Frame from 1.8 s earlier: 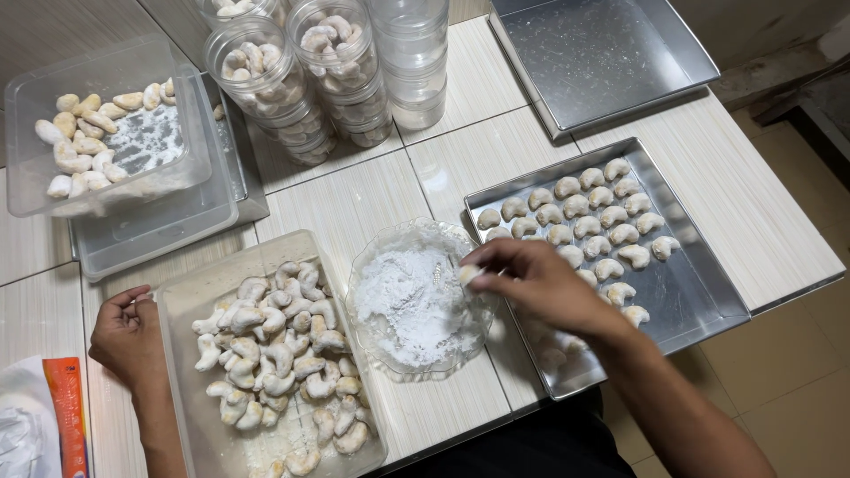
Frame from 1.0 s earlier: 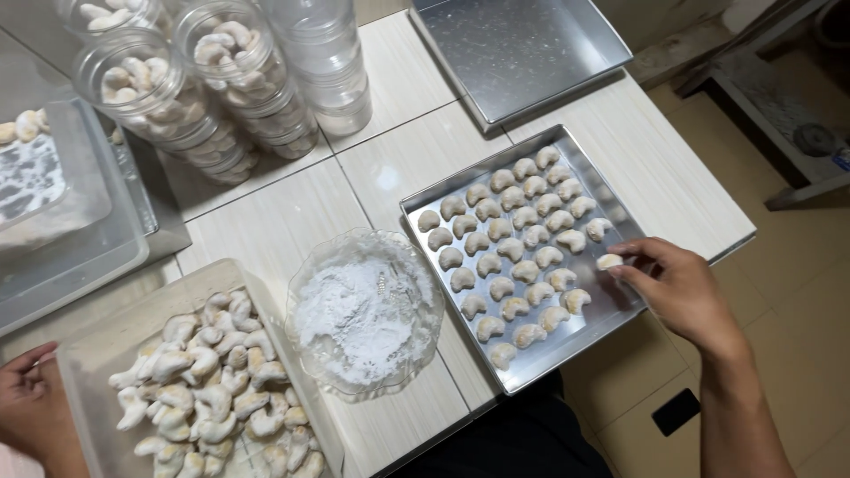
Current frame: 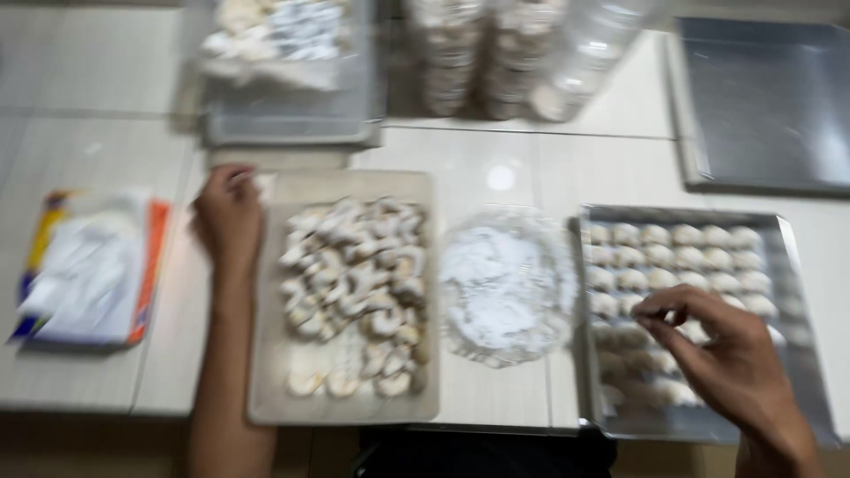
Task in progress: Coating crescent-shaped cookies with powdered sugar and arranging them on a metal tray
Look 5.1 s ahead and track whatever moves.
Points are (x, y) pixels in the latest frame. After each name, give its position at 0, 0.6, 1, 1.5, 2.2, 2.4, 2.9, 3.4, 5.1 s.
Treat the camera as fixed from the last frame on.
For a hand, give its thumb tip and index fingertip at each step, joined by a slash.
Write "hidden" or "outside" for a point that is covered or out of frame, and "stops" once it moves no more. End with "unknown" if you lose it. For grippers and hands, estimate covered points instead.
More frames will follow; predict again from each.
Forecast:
crescent cookie: hidden hidden hidden hidden (503, 278) (503, 300) (489, 306) (488, 305) (519, 293)
right hand: (643, 324)/(641, 317) (353, 376)/(341, 376) (381, 350)/(383, 365) (365, 359)/(373, 364) (504, 287)/(492, 266) (509, 303)/(506, 285) (500, 312)/(491, 303) (500, 314)/(490, 297) (524, 301)/(526, 280)

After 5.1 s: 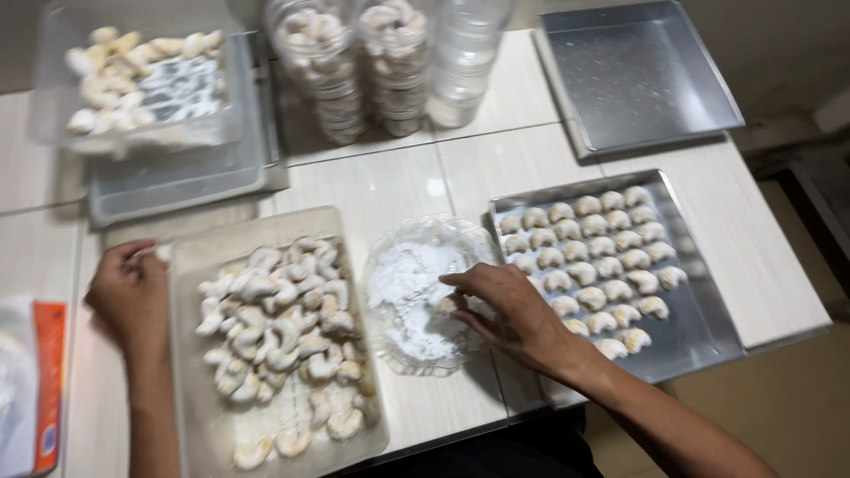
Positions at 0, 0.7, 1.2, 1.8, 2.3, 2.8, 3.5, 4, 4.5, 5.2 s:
crescent cookie: (446, 304) (666, 330) (657, 336) stops
crescent cookie: hidden hidden hidden hidden hidden (316, 298) (443, 300) (422, 324) (419, 319) (423, 325)
right hand: (452, 312)/(448, 291) (667, 337)/(669, 332) (684, 300)/(680, 293) (404, 312)/(395, 305) (237, 379)/(233, 381) (324, 311)/(297, 291) (456, 312)/(441, 295) (440, 330)/(424, 326) (423, 327)/(412, 321) (440, 336)/(426, 323)

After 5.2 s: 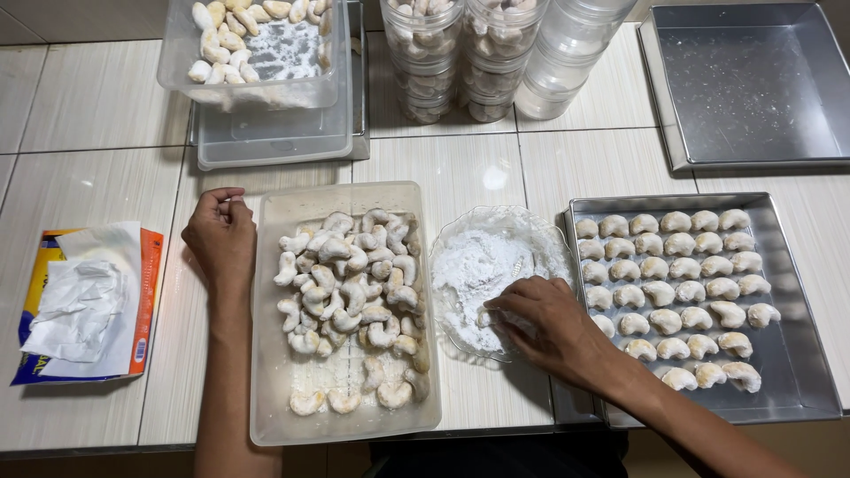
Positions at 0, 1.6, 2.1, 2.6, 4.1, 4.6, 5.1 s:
crescent cookie: (486, 316) (783, 342) (773, 339) hidden hidden hidden (764, 339)
crescent cookie: hidden hidden hidden hidden hidden (484, 262) (512, 303)
right hand: (501, 330)/(490, 314) (789, 359)/(787, 338) (793, 348)/(779, 348) (724, 332)/(720, 313) (329, 341)/(342, 331) (487, 270)/(477, 255) (521, 315)/(504, 298)

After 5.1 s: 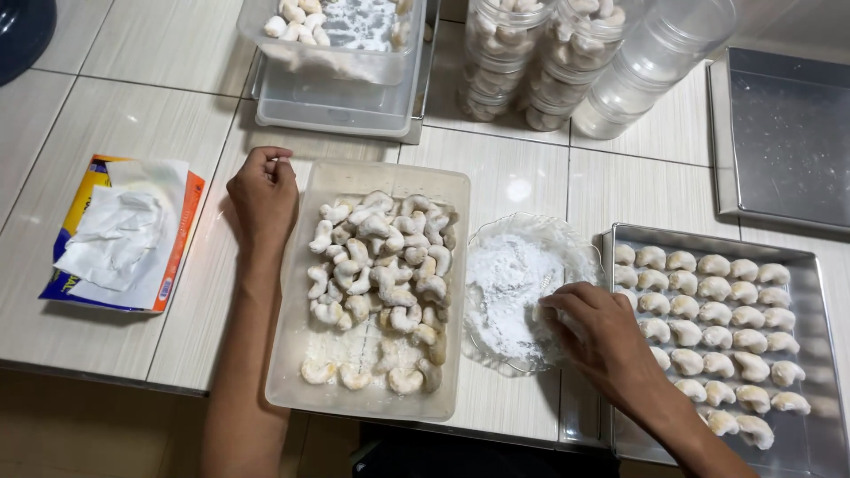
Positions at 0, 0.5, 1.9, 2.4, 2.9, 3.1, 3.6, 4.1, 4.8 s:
crescent cookie: (546, 313) (515, 318) (515, 314) (510, 323) (519, 314) (528, 314) (786, 381) (804, 433) (799, 435)
left hand: (277, 166)/(289, 159) (280, 163)/(293, 159) (283, 164)/(296, 157) (283, 166)/(296, 158) (284, 165)/(296, 154) (281, 167)/(294, 153) (268, 165)/(278, 150) (258, 164)/(269, 155) (263, 167)/(271, 154)
right hand: (553, 328)/(539, 308) (518, 324)/(513, 316) (523, 329)/(514, 309) (526, 335)/(511, 316) (533, 328)/(522, 309) (542, 323)/(535, 301) (797, 398)/(796, 365) (816, 438)/(821, 448) (809, 402)/(800, 391)

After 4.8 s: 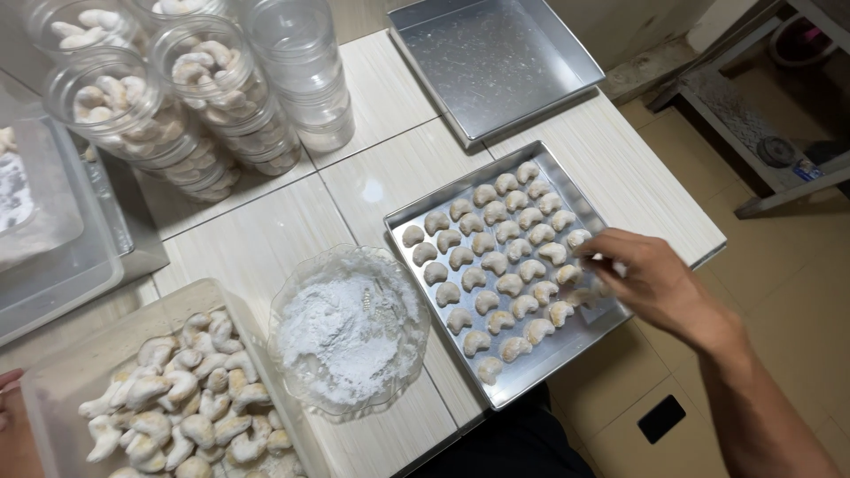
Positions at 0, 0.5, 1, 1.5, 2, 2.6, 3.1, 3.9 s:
metal tray with rows of cookies: (511, 272) (511, 272) (511, 272) (532, 272) (538, 265) (613, 222) (645, 178) (659, 177)
left hand: (29, 381)/(30, 363) (13, 399)/(11, 372) (125, 434)/(134, 406) (491, 381)/(456, 349) (504, 344)/(477, 329) (589, 282)/(561, 274) (630, 218)/(605, 217) (476, 86)/(456, 85)
right hand: (583, 272)/(574, 267) (368, 360)/(352, 368) (611, 261)/(603, 249) (612, 229)/(607, 223) (613, 223)/(610, 225) (683, 183)/(676, 186) (722, 149)/(712, 155) (676, 92)/(676, 90)

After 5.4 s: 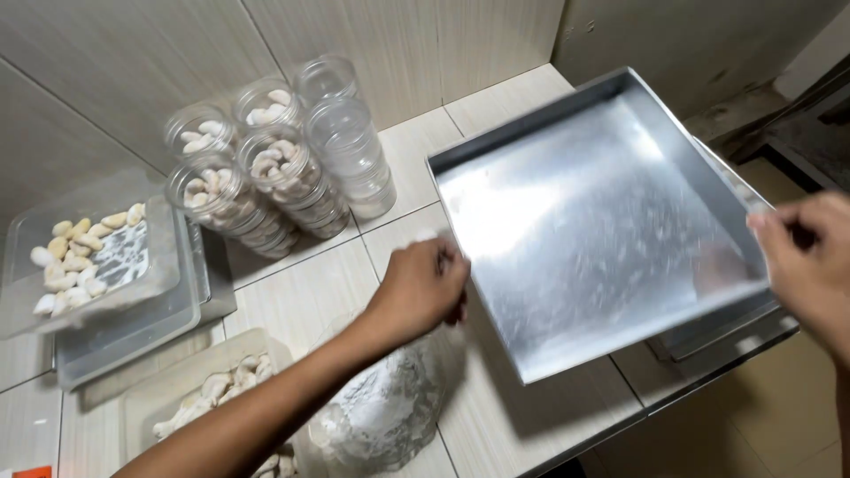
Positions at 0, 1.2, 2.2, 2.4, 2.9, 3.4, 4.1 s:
metal tray with rows of cookies: (724, 325) (724, 325) (724, 325) (724, 325) (724, 325) (684, 254) (581, 145)
empty square metal tray: (604, 226) (549, 349) (514, 362) (513, 363) (524, 361) stops
left hand: (464, 262)/(464, 287) (441, 380)/(438, 398) (422, 390)/(412, 406) (426, 390)/(413, 404) (443, 291)/(427, 290) (549, 206)/(548, 210) (526, 180)/(521, 177)
right hand: (757, 215)/(762, 233) (687, 343)/(678, 347) (645, 363)/(641, 367) (644, 361)/(641, 367) (810, 332)/(811, 332) (843, 279)/(828, 282) (700, 153)/(693, 150)

